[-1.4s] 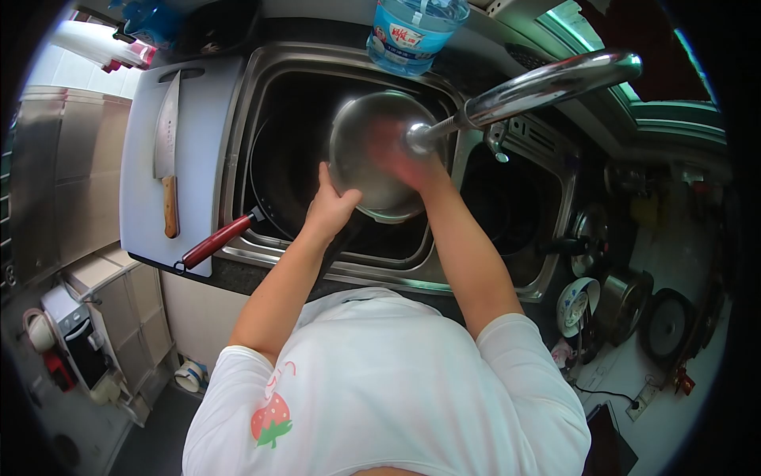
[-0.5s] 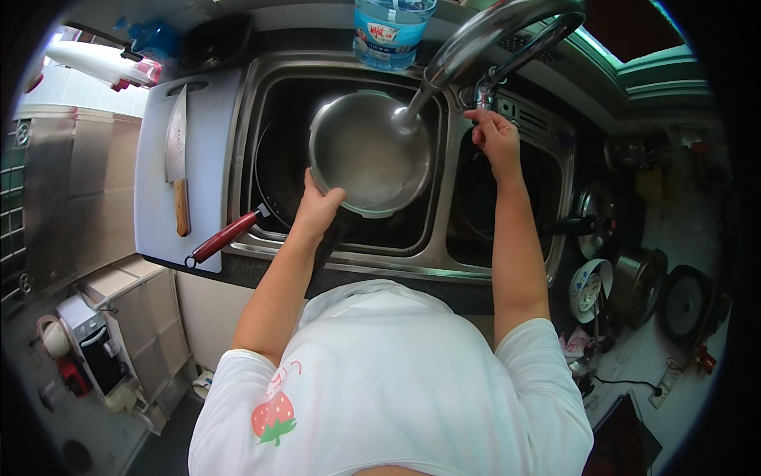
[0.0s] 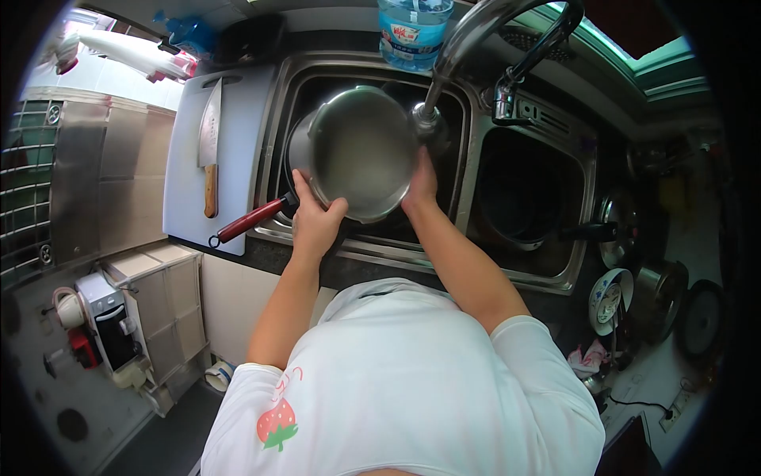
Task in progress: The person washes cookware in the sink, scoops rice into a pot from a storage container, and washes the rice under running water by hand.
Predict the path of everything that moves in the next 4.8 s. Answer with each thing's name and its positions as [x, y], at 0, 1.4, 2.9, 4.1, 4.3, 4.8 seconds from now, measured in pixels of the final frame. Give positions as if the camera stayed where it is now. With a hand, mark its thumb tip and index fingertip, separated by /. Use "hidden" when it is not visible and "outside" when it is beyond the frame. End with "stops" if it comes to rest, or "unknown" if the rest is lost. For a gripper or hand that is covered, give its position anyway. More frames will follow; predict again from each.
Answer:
steel pot with black handle: [356, 155] [311, 134] [316, 114] [402, 144] [408, 145] [412, 145]
left hand: [338, 201]/[294, 173] [321, 196]/[252, 166] [327, 184]/[251, 148] [381, 183]/[344, 154] [384, 184]/[349, 159] [388, 184]/[355, 156]
right hand: [421, 147]/[406, 142] [384, 128]/[373, 119] [375, 111]/[361, 103] [403, 170]/[403, 149] [402, 183]/[401, 168] [393, 178]/[400, 163]

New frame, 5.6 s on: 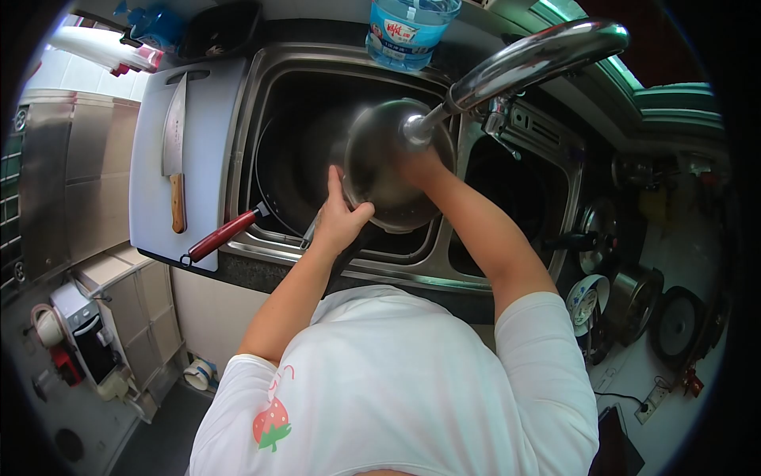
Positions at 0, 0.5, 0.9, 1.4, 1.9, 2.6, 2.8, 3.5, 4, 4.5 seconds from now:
steel pot with black handle: [396, 163] [396, 164] [400, 163] [396, 165] [399, 166] [397, 165] [393, 160] [390, 157] [384, 151] [393, 154]
left hand: [365, 209]/[331, 172] [365, 206]/[333, 171] [365, 207]/[332, 168] [365, 207]/[332, 171] [366, 206]/[333, 171] [364, 205]/[331, 170] [363, 202]/[331, 169] [361, 196]/[329, 165] [356, 194]/[321, 157] [360, 197]/[329, 161]
right hand: [388, 166]/[385, 145] [361, 187]/[371, 191] [373, 190]/[383, 172] [367, 163]/[375, 151] [358, 198]/[367, 197] [357, 190]/[359, 185] [370, 141]/[369, 145] [386, 162]/[386, 150] [383, 142]/[381, 138] [361, 192]/[354, 176]

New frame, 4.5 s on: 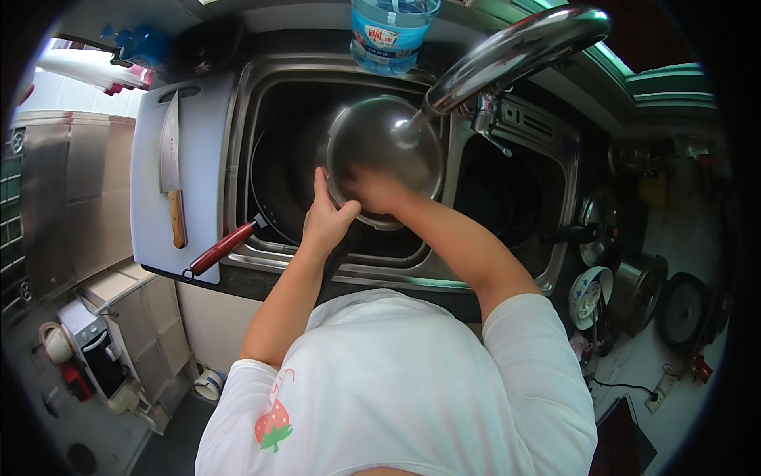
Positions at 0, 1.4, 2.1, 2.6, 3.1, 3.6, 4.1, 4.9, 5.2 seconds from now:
steel pot with black handle: [384, 159] [376, 163] [324, 186] [303, 199] [300, 199] [293, 199] [283, 198] [277, 187] [283, 184]
left hand: [354, 204]/[322, 170] [345, 205]/[313, 173] [330, 292]/[328, 271] [330, 310]/[317, 275] [332, 312]/[310, 273] [335, 315]/[310, 278] [333, 314]/[302, 274] [337, 310]/[301, 272] [341, 308]/[306, 270]
right hand: [356, 198]/[348, 182] [461, 144]/[463, 135] [382, 179]/[376, 172] [385, 165]/[362, 157] [383, 171]/[361, 161] [375, 166]/[357, 159] [359, 166]/[345, 154] [356, 154]/[336, 148] [361, 156]/[343, 148]

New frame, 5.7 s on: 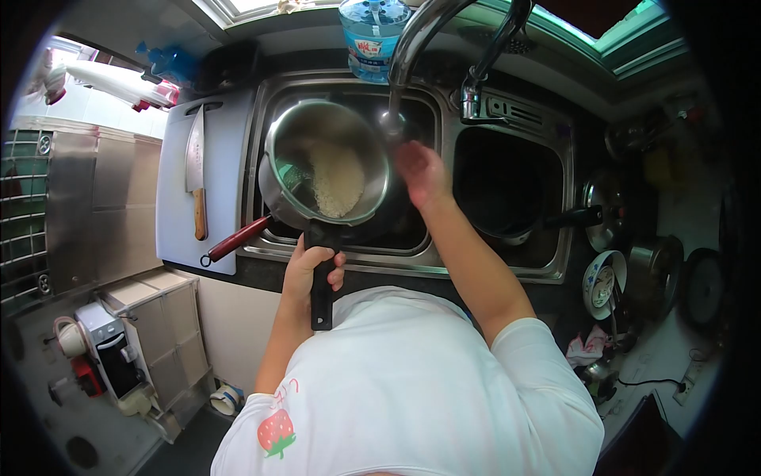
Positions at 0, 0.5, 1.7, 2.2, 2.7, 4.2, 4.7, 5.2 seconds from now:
steel pot with black handle: [326, 164] [347, 155] [364, 147] [375, 146] [369, 143] [389, 154] [382, 155] [396, 149]
white cloth with pink trim: [586, 347] [586, 347] [586, 347] [586, 347] [586, 347] [453, 231] [465, 161] [473, 196]
left hand: [331, 252]/[327, 230] [348, 235]/[348, 216] [350, 235]/[361, 212] [356, 232]/[363, 209] [350, 202]/[357, 200] [369, 205]/[382, 208] [355, 212]/[374, 214] [365, 203]/[375, 199]
right hand: [416, 143]/[407, 142] [475, 130]/[488, 113] [404, 129]/[416, 113] [422, 164]/[419, 145] [414, 160]/[412, 137] [462, 242]/[478, 216] [434, 129]/[415, 122] [476, 177]/[459, 156]

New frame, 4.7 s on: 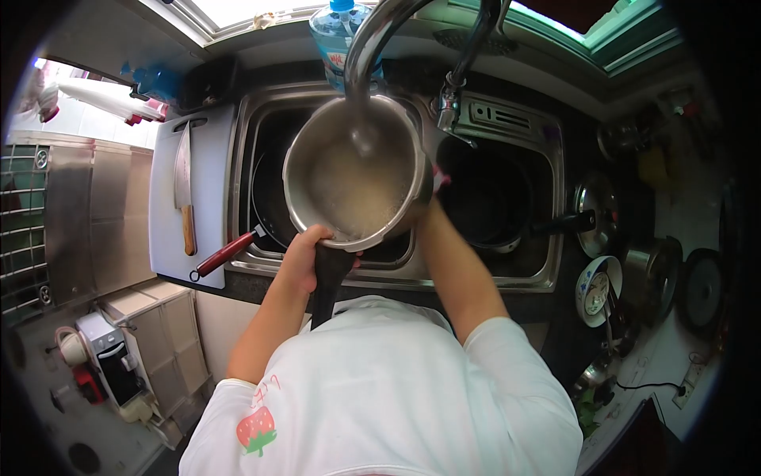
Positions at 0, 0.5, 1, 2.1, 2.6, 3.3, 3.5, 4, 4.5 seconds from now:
steel pot with black handle: [354, 171] [369, 164] [362, 175] [365, 187] [351, 168] [346, 178] [342, 180] [346, 178] [357, 185]
white cloth with pink trim: [436, 176] [441, 212] [408, 137] [408, 147] [383, 246] [424, 250] [411, 207] [413, 241] [556, 281]
left hand: [328, 231]/[349, 231] [338, 221]/[349, 216] [330, 227]/[336, 219] [332, 238]/[335, 221] [331, 221]/[341, 219] [322, 226]/[326, 217] [318, 230]/[323, 221] [320, 227]/[328, 225] [330, 233]/[339, 233]
right hand: [409, 141]/[390, 135] [451, 191]/[434, 169] [417, 142]/[409, 112] [411, 126]/[415, 107] [388, 251]/[395, 220] [432, 253]/[437, 220] [413, 211]/[414, 177] [428, 238]/[416, 220] [557, 280]/[572, 269]

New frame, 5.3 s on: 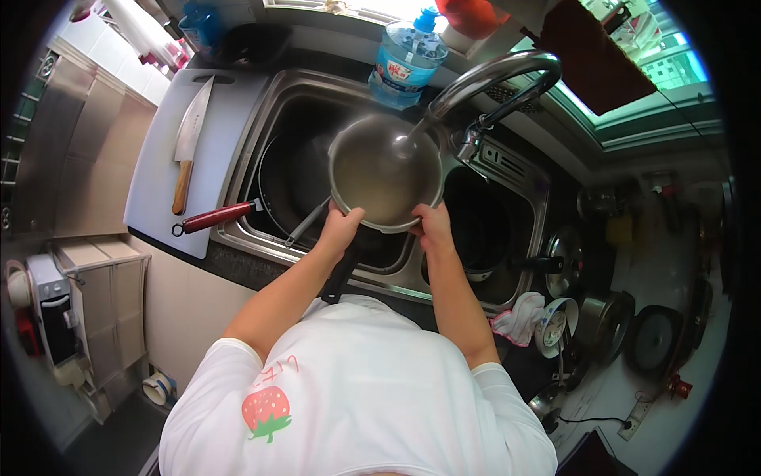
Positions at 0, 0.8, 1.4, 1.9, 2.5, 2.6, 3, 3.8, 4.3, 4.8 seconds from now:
chrome faucet lever: [474, 169] [474, 169] [474, 169] [474, 169] [474, 169] [474, 169] [472, 163] [466, 160] stops
left hand: [361, 212]/[352, 195] [363, 218]/[351, 202] [363, 195]/[356, 181] stops
right hand: [415, 210]/[418, 190] [413, 214]/[423, 190] [413, 191]/[419, 177] [424, 221]/[431, 211] [443, 214]/[447, 209] [466, 197]/[475, 192] [473, 171]/[475, 167] [467, 167]/[471, 163] stops

